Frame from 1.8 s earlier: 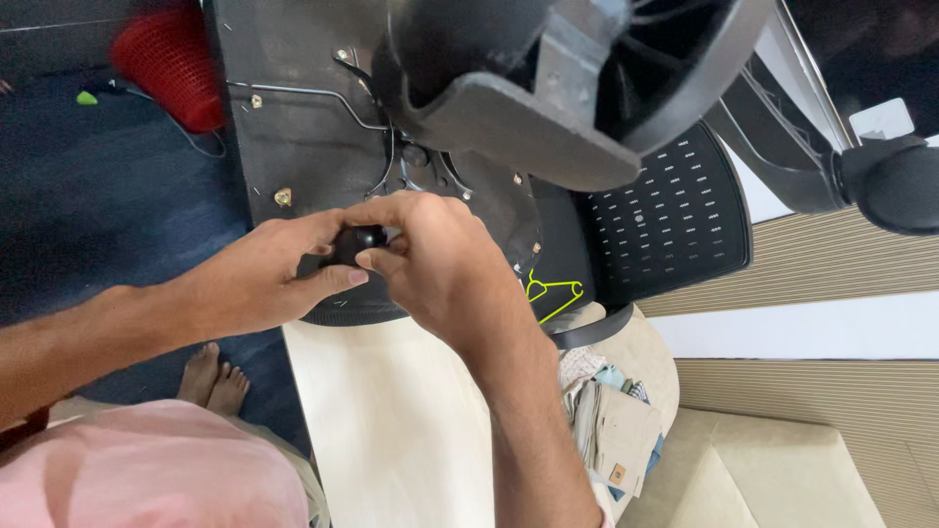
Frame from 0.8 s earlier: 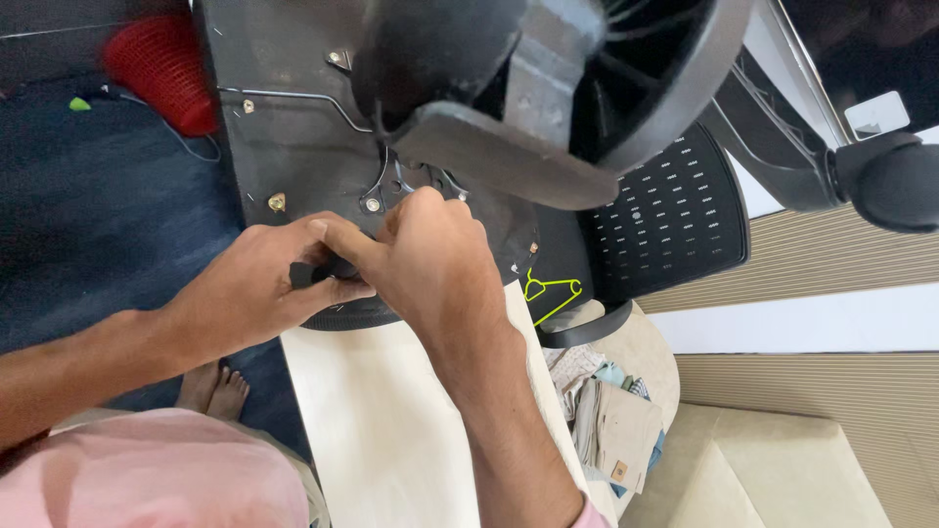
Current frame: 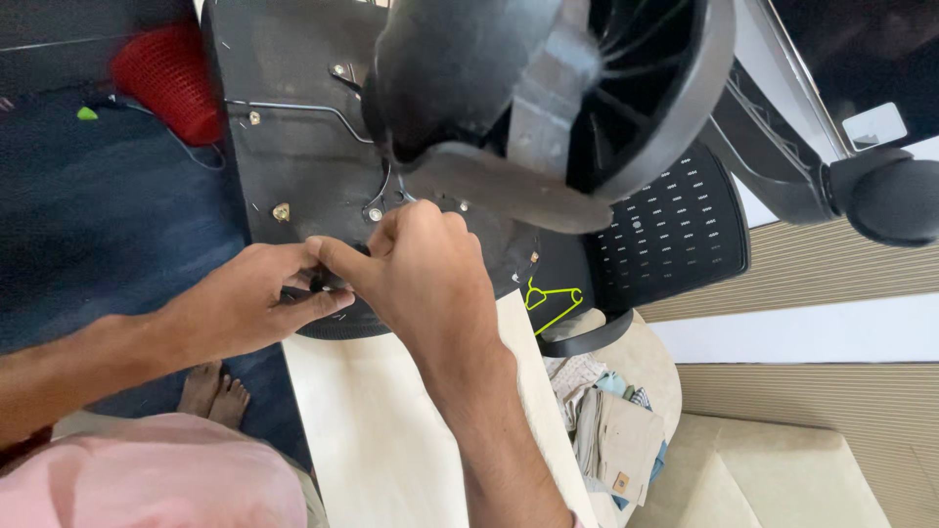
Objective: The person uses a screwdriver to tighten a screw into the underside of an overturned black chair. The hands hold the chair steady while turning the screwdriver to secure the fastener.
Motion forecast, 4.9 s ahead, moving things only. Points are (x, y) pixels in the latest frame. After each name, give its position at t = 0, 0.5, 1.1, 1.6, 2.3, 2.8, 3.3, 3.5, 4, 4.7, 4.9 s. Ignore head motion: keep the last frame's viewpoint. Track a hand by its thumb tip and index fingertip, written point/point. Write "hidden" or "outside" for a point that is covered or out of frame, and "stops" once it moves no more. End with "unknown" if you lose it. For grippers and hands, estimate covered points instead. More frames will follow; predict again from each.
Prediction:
black-handled screwdriver: (332, 276) (351, 262) (343, 263) (333, 255) (340, 258) (336, 256) (337, 251) (333, 263) (347, 246) (345, 265) (347, 256)
left hand: (354, 302)/(354, 272) (350, 301)/(365, 273) (346, 300)/(354, 268) (340, 309)/(304, 280) (354, 290)/(370, 245) (340, 288)/(353, 241) (335, 295)/(323, 267) (354, 298)/(351, 264) (349, 281)/(351, 233) (369, 309)/(356, 263) (358, 291)/(358, 243)
right hand: (324, 245)/(381, 286) (341, 252)/(383, 265) (355, 264)/(366, 227) (318, 264)/(349, 261) (357, 269)/(308, 229) (314, 269)/(305, 211) (320, 268)/(341, 247) (324, 263)/(302, 236) (319, 261)/(316, 212) (351, 249)/(406, 269) (317, 239)/(363, 208)

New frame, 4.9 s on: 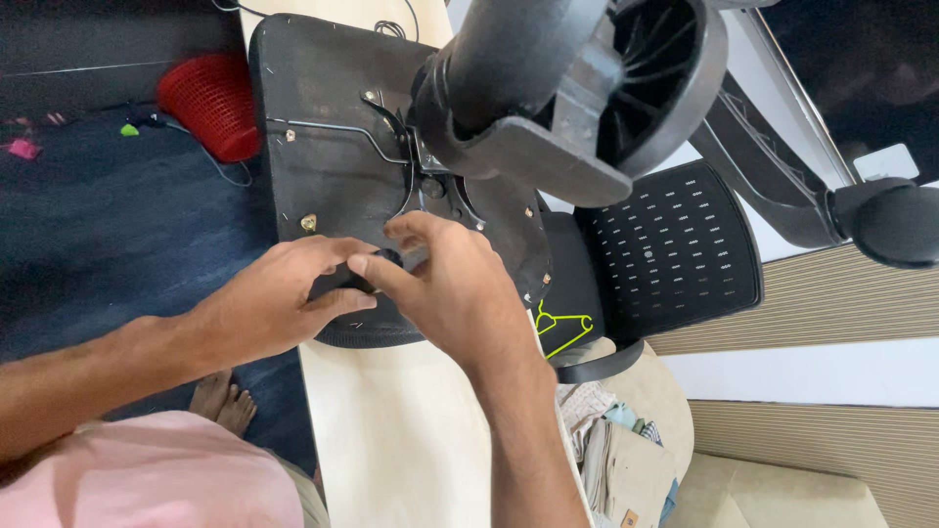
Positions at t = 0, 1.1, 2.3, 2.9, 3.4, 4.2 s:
left hand: (377, 306)/(378, 260) (375, 302)/(382, 259) (373, 306)/(380, 267) (386, 329)/(385, 280) (376, 312)/(390, 277) (385, 318)/(384, 263)
right hand: (346, 254)/(388, 226) (365, 272)/(365, 245) (387, 290)/(386, 258) (357, 256)/(413, 306) (374, 282)/(384, 247) (368, 283)/(383, 271)

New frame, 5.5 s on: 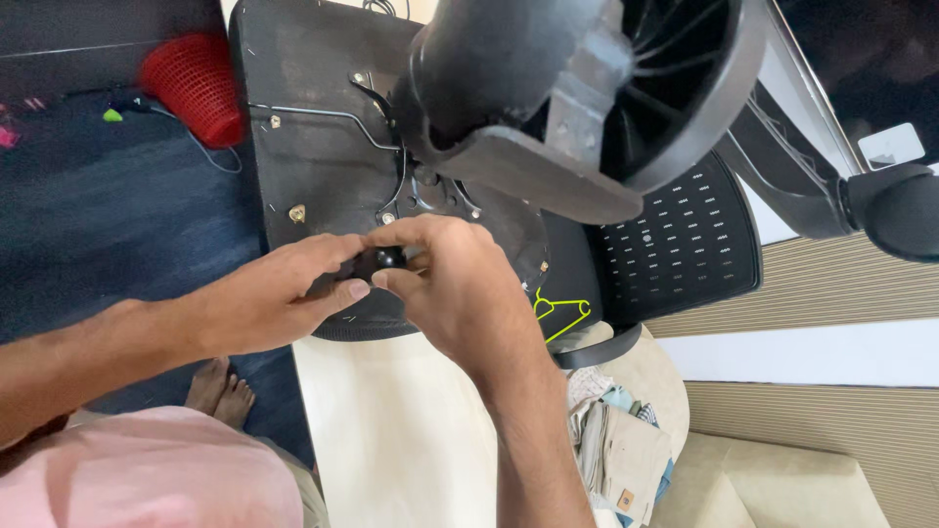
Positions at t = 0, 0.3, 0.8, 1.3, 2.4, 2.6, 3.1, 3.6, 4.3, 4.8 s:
black-handled screwdriver: (374, 263) (377, 257) (373, 253) (370, 257) (378, 242) (368, 258) (366, 267) (367, 270) (369, 248) (348, 239)
left hand: (373, 295)/(384, 255) (373, 287)/(379, 249) (379, 284)/(388, 232) (384, 294)/(382, 232) (380, 273)/(377, 227) (388, 288)/(379, 225) (382, 306)/(388, 252) (387, 305)/(387, 259) (378, 288)/(372, 253) (375, 276)/(359, 256)
right hand: (355, 268)/(360, 227) (340, 266)/(375, 206) (368, 249)/(365, 210) (362, 247)/(377, 226) (354, 248)/(357, 202) (371, 255)/(399, 250) (379, 265)/(407, 265) (365, 257)/(380, 253) (357, 250)/(398, 255) (358, 253)/(377, 204)

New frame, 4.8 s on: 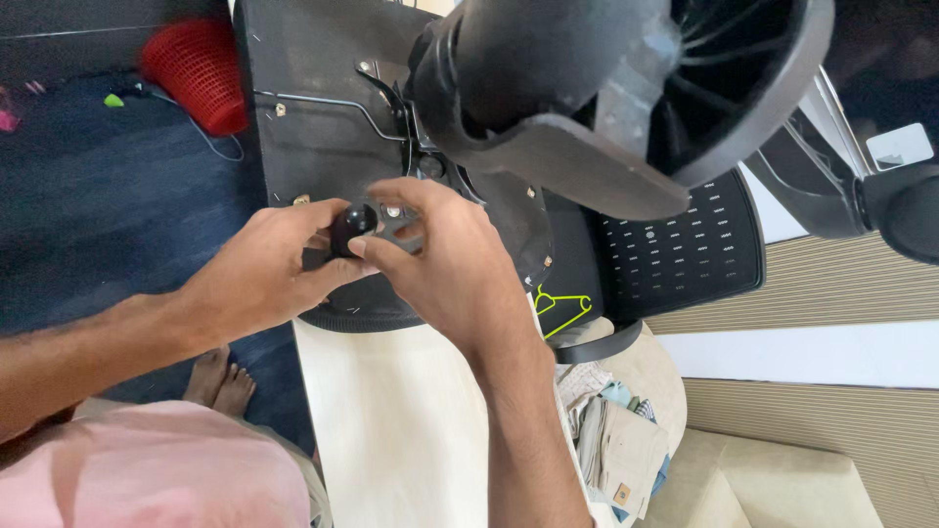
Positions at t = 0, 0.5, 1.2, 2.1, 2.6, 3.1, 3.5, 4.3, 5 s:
black-handled screwdriver: (352, 232) (377, 237) (377, 249) (371, 257) (370, 252) (366, 258) (369, 250) (382, 243) (385, 241)
left hand: (378, 269)/(362, 249) (371, 275)/(377, 237) (392, 290)/(383, 228) (382, 285)/(395, 252) (373, 285)/(384, 255) (385, 292)/(395, 252) (376, 292)/(369, 246) (374, 288)/(369, 233) (372, 287)/(376, 234)
right hand: (362, 245)/(381, 196) (360, 242)/(367, 196) (379, 253)/(383, 226) (368, 230)/(402, 233) (397, 250)/(361, 228) (368, 259)/(337, 223) (369, 255)/(363, 231) (381, 250)/(392, 231) (359, 243)/(379, 220)

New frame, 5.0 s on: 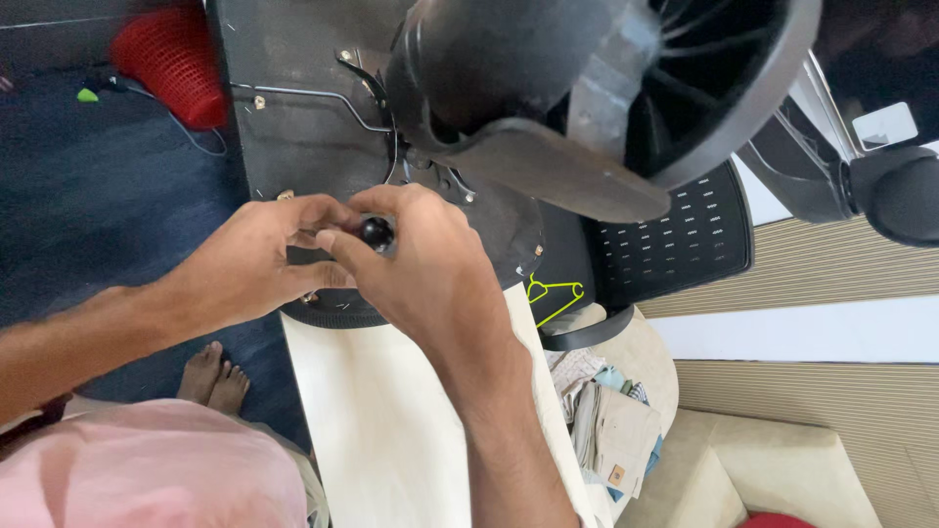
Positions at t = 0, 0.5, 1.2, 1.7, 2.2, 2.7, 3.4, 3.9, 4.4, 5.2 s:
black-handled screwdriver: (367, 236) (365, 238) (361, 239) (363, 238) (359, 238) (363, 245) (357, 244) (358, 260) (358, 252) (369, 245)
left hand: (356, 283)/(359, 229) (351, 281)/(351, 228) (360, 274)/(378, 224) (357, 286)/(354, 237) (363, 285)/(352, 234) (363, 288)/(367, 229) (359, 283)/(354, 241) (383, 308)/(368, 234) (371, 301)/(357, 229) (363, 282)/(359, 222)
right hand: (338, 239)/(360, 215) (356, 236)/(376, 229) (341, 250)/(327, 204) (339, 233)/(354, 210) (358, 253)/(374, 245) (343, 236)/(341, 199) (369, 253)/(340, 223) (357, 208)/(384, 227) (370, 210)/(385, 234) (356, 250)/(370, 221)

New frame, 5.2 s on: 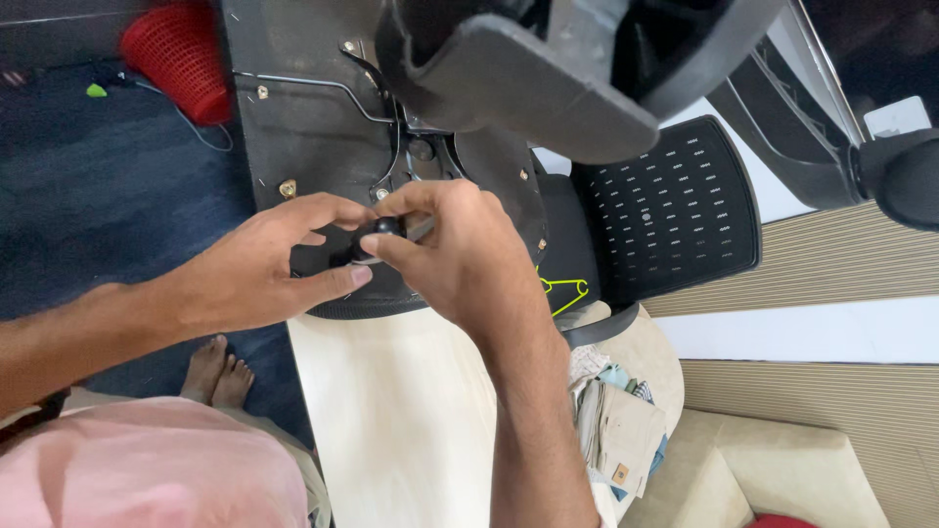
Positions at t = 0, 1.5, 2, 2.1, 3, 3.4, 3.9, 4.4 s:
black-handled screwdriver: (374, 239) (373, 234) (365, 222) (365, 222) (357, 232) (354, 260) hidden hidden
left hand: (369, 277)/(365, 217) (367, 273)/(364, 226) (367, 259)/(365, 209) (363, 263)/(362, 204) (366, 281)/(364, 240) (367, 301)/(370, 278) (356, 302)/(367, 264) (339, 292)/(360, 235)
right hand: (361, 243)/(375, 215) (352, 223)/(379, 216) (335, 230)/(338, 187) (348, 229)/(342, 182) (339, 238)/(349, 214) (359, 256)/(365, 240) (374, 261)/(380, 218) (349, 255)/(356, 208)

